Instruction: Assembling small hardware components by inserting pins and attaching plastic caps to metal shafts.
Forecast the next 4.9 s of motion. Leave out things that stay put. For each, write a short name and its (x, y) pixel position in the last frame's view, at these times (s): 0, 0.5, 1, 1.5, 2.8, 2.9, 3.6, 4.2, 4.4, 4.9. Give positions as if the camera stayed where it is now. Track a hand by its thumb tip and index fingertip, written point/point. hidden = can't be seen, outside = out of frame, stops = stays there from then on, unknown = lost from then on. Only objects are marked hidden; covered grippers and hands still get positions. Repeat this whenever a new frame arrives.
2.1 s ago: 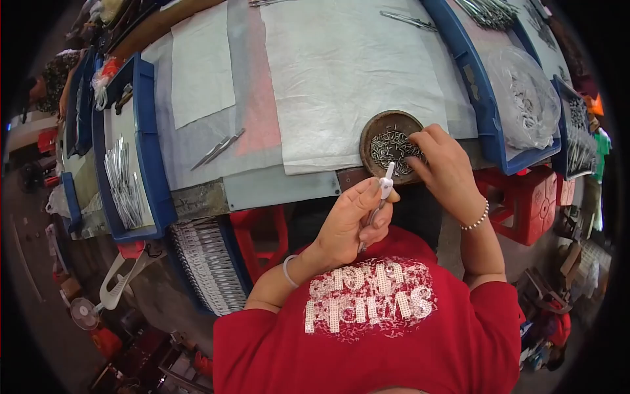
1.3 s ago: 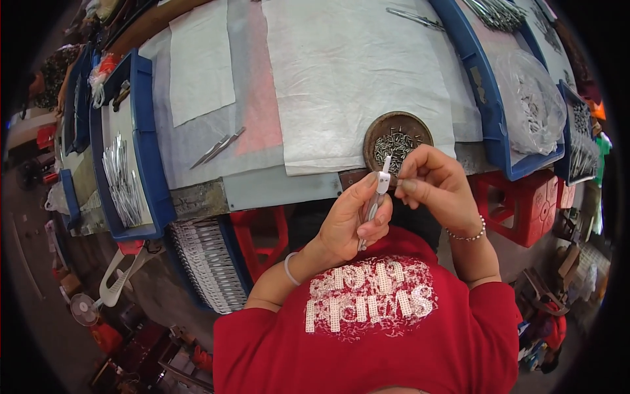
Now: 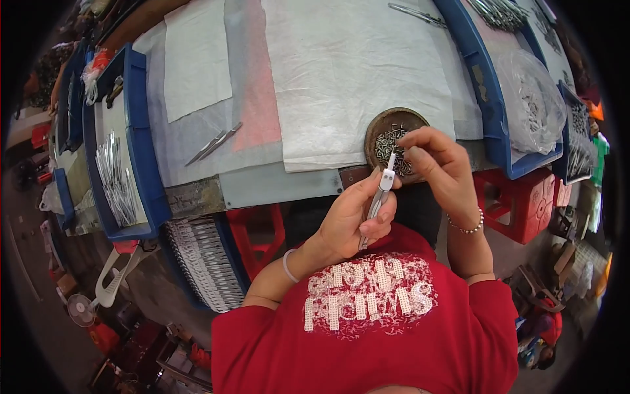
metal compass with white cap: (380, 197) (341, 214) outside outside outside stops
slim metal compass leg: (205, 149) (205, 149) (205, 149) (217, 143) (371, 196) (371, 196) (368, 192) (364, 194) (361, 194) (350, 171)
left hand: (371, 171)/(396, 187) (358, 169)/(372, 177) (227, 153)/(231, 132) (213, 157)/(207, 142) (363, 210)/(365, 200) (366, 211)/(367, 202) (369, 200)/(372, 194) (369, 199)/(372, 195) (366, 198)/(366, 195) (350, 184)/(351, 181)
right hand: (412, 155)/(404, 148) (374, 206)/(376, 196) outside outside (377, 180)/(369, 180) (377, 178)/(369, 179) (367, 164)/(361, 171) (362, 160)/(355, 171) (360, 159)/(350, 169) (380, 111)/(373, 103)

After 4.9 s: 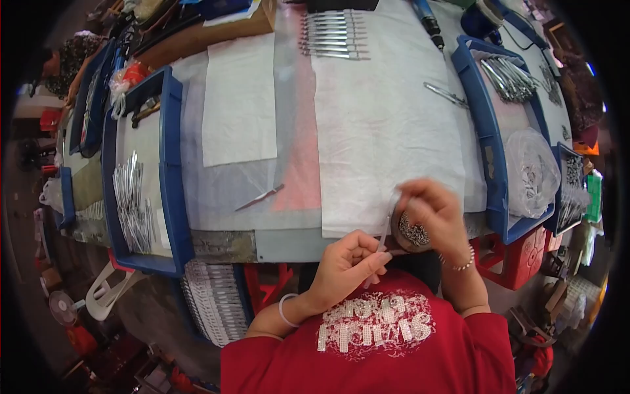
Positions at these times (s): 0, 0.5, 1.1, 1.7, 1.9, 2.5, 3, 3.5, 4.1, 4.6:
slim metal compass leg: (382, 244) (349, 240) (355, 284) (401, 286) (406, 277) (409, 281) (397, 288) (398, 284) (429, 279) (433, 278)
metal compass leg with fitting: (447, 95) (450, 134) (445, 215) (405, 265) (410, 267) (411, 273) (399, 286) (401, 280) (420, 276) (423, 277)
left hand: (382, 256)/(382, 252) (337, 258)/(333, 252) (353, 262)/(357, 246) (391, 276)/(395, 266) (395, 280)/(398, 270) (401, 287)/(402, 280) (406, 260)/(403, 261) (412, 252)/(406, 254) (413, 241)/(426, 261) (423, 255)/(427, 271)
right hand: (413, 196)/(407, 187) (437, 88)/(434, 85) (442, 221)/(438, 215) (405, 270)/(407, 264) (405, 276)/(409, 268) (407, 280)/(411, 277) (405, 242)/(411, 249) (408, 232)/(416, 242) (437, 252)/(438, 258) (525, 179)/(524, 172)

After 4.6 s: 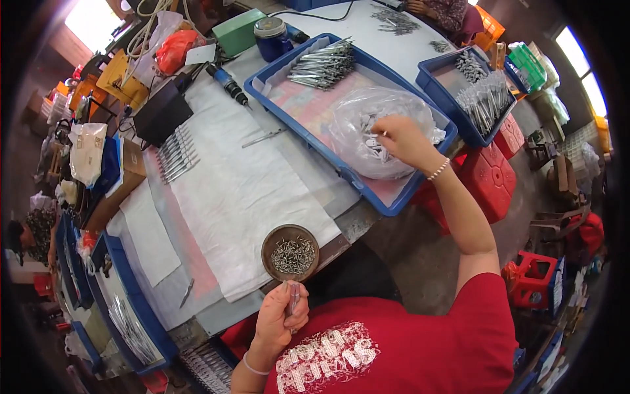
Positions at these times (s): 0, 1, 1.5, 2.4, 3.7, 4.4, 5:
slim metal compass leg: (291, 299) (296, 296) (279, 321) (263, 329) (269, 305) (270, 306) (272, 316)
metal compass leg with fitting: (295, 300) (299, 296) (282, 322) (267, 329) (271, 301) (273, 303) (274, 315)
white plastic cap: hidden (300, 286) (291, 298) (273, 210) (254, 213) stops
left hand: (282, 284)/(302, 293) (305, 303)/(290, 291) (270, 303)/(290, 313) (257, 311)/(273, 318) (272, 314)/(277, 304) (275, 315)/(276, 307) (252, 291)/(278, 297)
right hand: (382, 138)/(378, 133) (314, 287)/(292, 274) (304, 295)/(287, 286) (278, 217)/(272, 206) (272, 308)/(271, 302) (270, 311)/(267, 305) (263, 291)/(272, 294)

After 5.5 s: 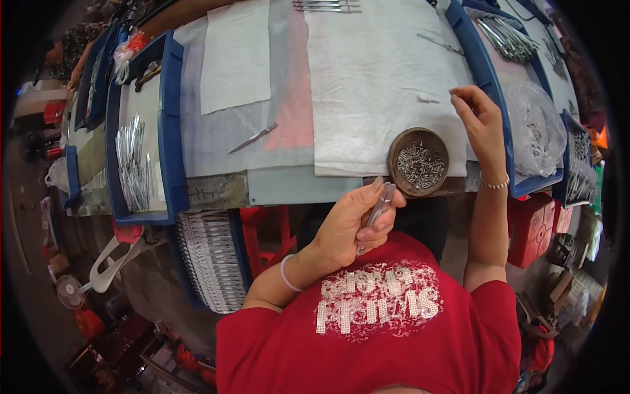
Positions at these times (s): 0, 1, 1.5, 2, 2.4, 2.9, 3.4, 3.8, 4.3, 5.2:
slim metal compass leg: (374, 213) (397, 171) (406, 189) (377, 209) (356, 223) (376, 231) (376, 232) (375, 234) (384, 228) (385, 219)
metal compass leg with fitting: (379, 214) hidden hidden hidden (360, 225) (380, 233) (380, 234) (379, 235) (387, 230) (388, 219)
white plastic cap: (425, 98) (460, 168) (444, 177) (425, 187) (384, 191) (406, 202) (413, 206) (397, 207) (403, 200) (400, 191)
left hand: (372, 179)/(399, 201) (400, 154)/(413, 178) (403, 170)/(418, 197) (361, 169)/(375, 193) (356, 187)/(374, 214) (381, 198)/(397, 226) unknown
right hand: (454, 99)/(451, 95) (441, 168)/(445, 158) (428, 182)/(432, 169) (413, 193)/(414, 178) (391, 196)/(389, 179) (414, 208)/(410, 192) (423, 212)/(416, 195) (408, 214)/(401, 197) (429, 128)/(416, 143) (399, 113)/(389, 126)

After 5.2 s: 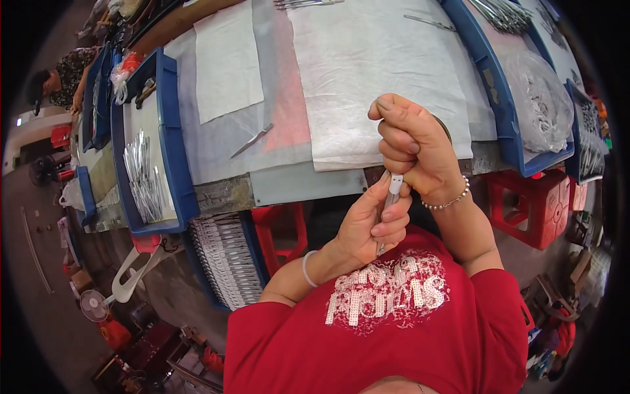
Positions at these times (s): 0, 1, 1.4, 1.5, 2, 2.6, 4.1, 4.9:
slim metal compass leg: (386, 212) (381, 209) (365, 200) (366, 197) (380, 194) (373, 202) hidden (394, 220)
metal compass leg with fitting: (390, 212) (385, 209) (369, 200) (370, 197) (384, 195) (377, 203) hidden (397, 221)
white plastic cap: (396, 183) (390, 178) (373, 169) (375, 166) (389, 162) (384, 167) (414, 186) (411, 188)
left hand: (383, 174)/(403, 192) (376, 170)/(397, 186) (359, 165)/(386, 177) (359, 163)/(385, 174) (376, 163)/(396, 180) (367, 164)/(387, 176) (406, 192)/(420, 184) (398, 185)/(415, 195)
right hand: (387, 101)/(378, 116) (376, 97)/(367, 111) (439, 127)/(435, 117) (443, 143)/(440, 133) (433, 142)/(434, 136) (397, 186)/(400, 180) (412, 196)/(407, 181) (419, 171)/(412, 168)

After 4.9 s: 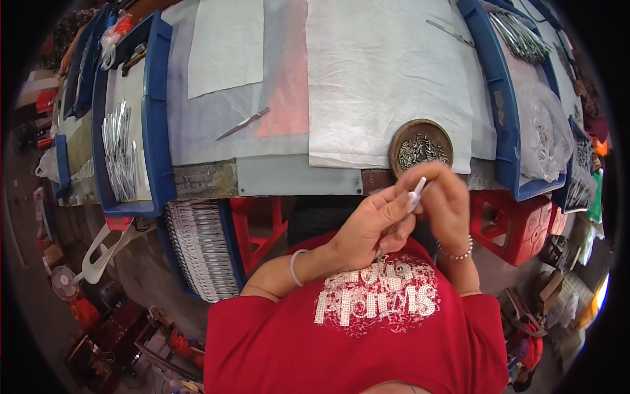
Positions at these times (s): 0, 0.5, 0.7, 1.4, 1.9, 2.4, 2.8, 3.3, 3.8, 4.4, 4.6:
slim metal compass leg: (392, 229) (367, 204) (371, 203) (379, 202) (384, 205) (393, 215) (390, 218) hidden hidden hidden hidden
metal compass leg with fitting: (395, 230) (371, 205) (375, 204) (383, 203) (387, 207) (396, 217) (393, 220) hidden hidden hidden hidden
white plastic cap: (413, 198) (383, 174) (389, 172) (397, 173) (401, 177) (413, 191) (410, 190) (409, 196) (406, 203) (402, 175) (398, 175)
left hand: (401, 193)/(416, 206) (368, 167)/(390, 184) (374, 166)/(395, 183) (382, 165)/(404, 184) (387, 170)/(398, 188) (403, 191)/(410, 202) (397, 182)/(414, 203) (407, 200)/(410, 216) (406, 208)/(420, 204) (399, 180)/(411, 193) (396, 174)/(409, 185)
right hand: (423, 182)/(416, 177) (430, 155)/(430, 150) (432, 154)/(434, 151) (443, 161)/(442, 157) (408, 189)/(418, 184) (412, 206)/(413, 188) (427, 178)/(413, 164) (444, 117)/(430, 138) (453, 132)/(438, 156) (434, 95)/(418, 116) (425, 95)/(411, 115)

